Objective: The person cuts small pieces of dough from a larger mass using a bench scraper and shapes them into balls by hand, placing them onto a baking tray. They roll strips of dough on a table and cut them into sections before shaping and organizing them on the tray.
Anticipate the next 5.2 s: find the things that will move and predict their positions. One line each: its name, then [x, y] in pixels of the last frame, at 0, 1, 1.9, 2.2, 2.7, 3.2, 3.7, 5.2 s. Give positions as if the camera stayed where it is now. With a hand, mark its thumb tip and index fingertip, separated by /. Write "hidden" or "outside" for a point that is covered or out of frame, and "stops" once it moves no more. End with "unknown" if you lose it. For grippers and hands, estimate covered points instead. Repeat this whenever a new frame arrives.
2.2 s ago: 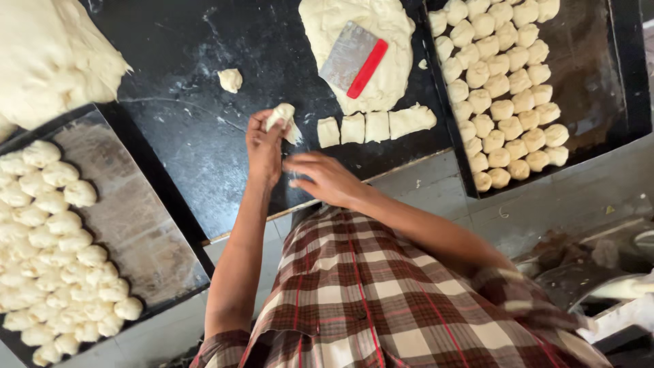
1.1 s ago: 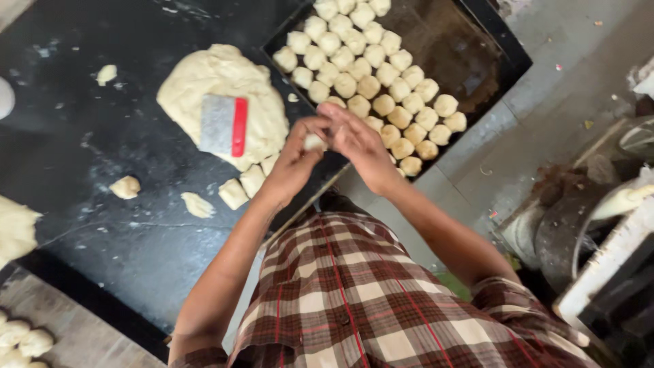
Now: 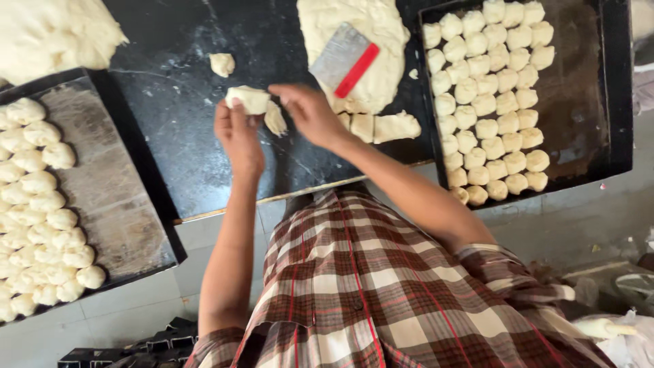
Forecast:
small dough piece: [248, 99] [290, 144] [332, 133] [387, 124] [498, 123] [613, 93] [582, 73] hidden
small dough piece: [343, 122] [343, 122] [343, 122] [343, 122] [343, 122] [343, 122] [343, 122] [312, 130]
left hand: [235, 99]/[245, 98] [274, 151]/[293, 134] [334, 143]/[335, 125] [386, 120]/[392, 86] [499, 147]/[521, 86] [496, 122]/[501, 50] [309, 120]/[312, 104] [298, 134]/[318, 120]
right hand: [287, 103]/[277, 89] [289, 150]/[295, 129] [346, 142]/[344, 134] [401, 157]/[407, 147] [513, 133]/[521, 94] [640, 87]/[638, 77] [350, 152]/[342, 137] [309, 130]/[306, 116]

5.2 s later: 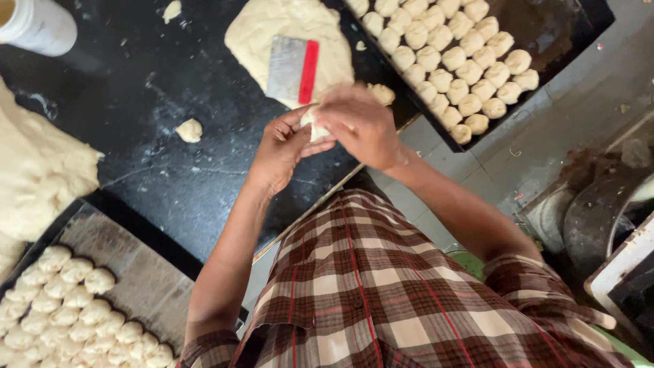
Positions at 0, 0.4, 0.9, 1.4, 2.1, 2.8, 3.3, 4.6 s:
small dough piece: [317, 123] [391, 93] outside hidden hidden hidden hidden hidden
small dough piece: [364, 95] [364, 95] [364, 95] [323, 109] [221, 128] [267, 113] [326, 89] outside
left hand: [311, 126]/[321, 106] [402, 67]/[416, 49] [394, 97]/[394, 67] [311, 107]/[316, 100] [227, 148]/[225, 124] [266, 120]/[257, 106] [323, 101]/[333, 71] [359, 83]/[355, 71]
right hand: [321, 116]/[314, 102] [408, 109]/[415, 76] outside [341, 109]/[328, 82] [230, 125]/[220, 103] [279, 123]/[271, 109] [332, 78]/[333, 58] [422, 80]/[422, 58]

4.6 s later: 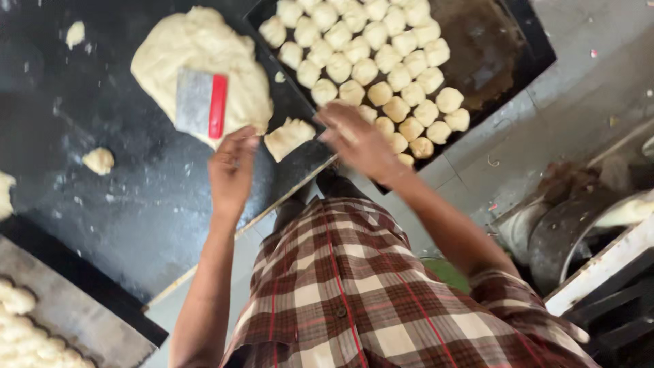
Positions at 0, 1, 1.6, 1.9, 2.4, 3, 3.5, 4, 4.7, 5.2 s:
bench scraper with red handle: [201, 102] [201, 102] [176, 127] [192, 82] [195, 112] stops
small dough piece: [280, 144] [199, 166] [201, 165] [197, 156] [102, 175] [132, 162] [193, 174] [201, 175] [269, 155] [351, 153]
left hand: [254, 145]/[252, 131] [162, 178]/[150, 163] [166, 182]/[146, 158] [153, 176]/[151, 161] [41, 191]/[36, 176] [62, 183]/[56, 161] [134, 205]/[143, 185] [154, 183]/[143, 179] [242, 179]/[253, 155] [344, 180]/[326, 126]
right hand: [331, 137]/[329, 115] [194, 132]/[157, 113] [150, 131]/[147, 105] [160, 80]/[194, 45] [95, 78]/[79, 58] [49, 168]/[37, 160] [145, 216]/[124, 209] [159, 238]/[161, 228] [256, 188]/[243, 183] [354, 179]/[355, 155]

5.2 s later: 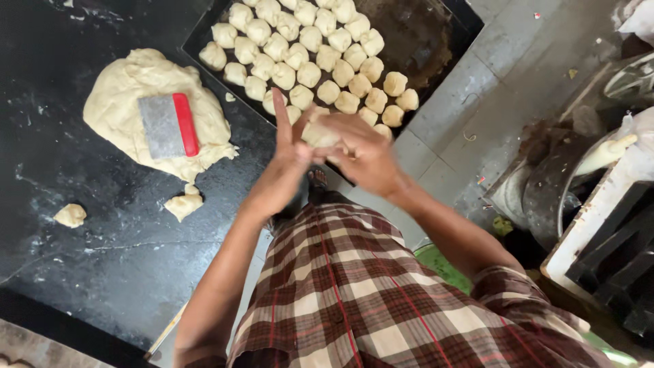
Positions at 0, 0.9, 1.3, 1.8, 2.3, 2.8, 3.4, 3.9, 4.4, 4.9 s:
small dough piece: [184, 204] [122, 219] [117, 232] [95, 230] [64, 216] [176, 170] [327, 126] hidden hidden hidden
small round dough lump: [71, 215] [71, 215] [71, 215] [71, 215] [71, 215] [71, 215] [71, 215] [71, 215] [38, 216] [114, 230]
left hand: [306, 145]/[277, 96] [99, 233]/[89, 220] [95, 253]/[77, 235] [56, 259]/[55, 235] [50, 224]/[31, 220] [151, 192]/[150, 162] [287, 173]/[253, 113] [137, 219]/[125, 210] [33, 222]/[18, 215] [88, 271]/[60, 233]
right hand: [321, 147]/[315, 119] [169, 214]/[161, 207] [88, 254]/[71, 251] [53, 268]/[9, 273] [103, 283]/[97, 277] [169, 217]/[150, 208] [336, 132]/[335, 123] [280, 132]/[277, 121] [187, 189]/[184, 185] [95, 244]/[88, 225]

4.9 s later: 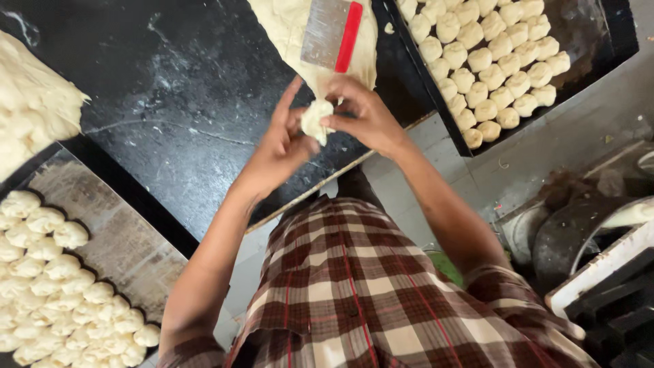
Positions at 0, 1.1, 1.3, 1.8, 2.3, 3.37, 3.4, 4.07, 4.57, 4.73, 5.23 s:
bench scraper with red handle: [331, 33] [331, 33] [331, 33] [331, 33] [331, 33] outside outside [316, 17] outside outside [362, 45]
small round dough lump: [317, 120] [384, 96] [446, 108] outside hidden hidden hidden hidden hidden hidden hidden
left hand: [312, 147]/[305, 97] [382, 110]/[390, 76] [437, 112]/[455, 83] [627, 99]/[606, 24] [299, 81]/[293, 60] [238, 82]/[212, 64] [237, 82]/[212, 64] [236, 93]/[212, 74] [241, 95]/[218, 78] stops
right hand: [322, 124]/[321, 101] [396, 125]/[400, 111] [467, 109]/[483, 94] outside [443, 62]/[445, 48] outside outside [314, 26]/outside outside outside [356, 39]/[363, 17]

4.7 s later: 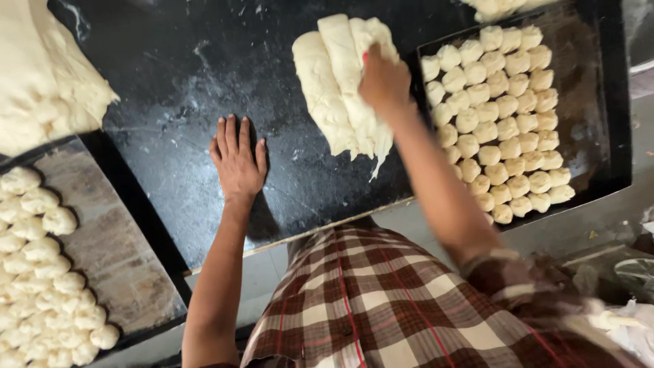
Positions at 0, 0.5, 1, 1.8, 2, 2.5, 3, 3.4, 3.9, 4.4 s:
bench scraper with red handle: [365, 61] [385, 118] [381, 99] [371, 57] [351, 71] hidden hidden hidden hidden [352, 81]
long dough strip: [320, 92] [320, 92] [320, 92] [317, 115] [312, 122] [297, 189] [377, 195] [382, 178] [337, 163] [347, 158]
left hand: [262, 142]/[243, 120] [264, 142]/[245, 121] [265, 146]/[248, 125] [310, 78]/[289, 61] [286, 87]/[288, 82] [291, 205]/[284, 180] [356, 213]/[348, 185] [318, 210]/[314, 169] [280, 188]/[276, 156] [271, 172]/[273, 151]
right hand: [363, 67]/[370, 39] [381, 115]/[392, 97] unknown

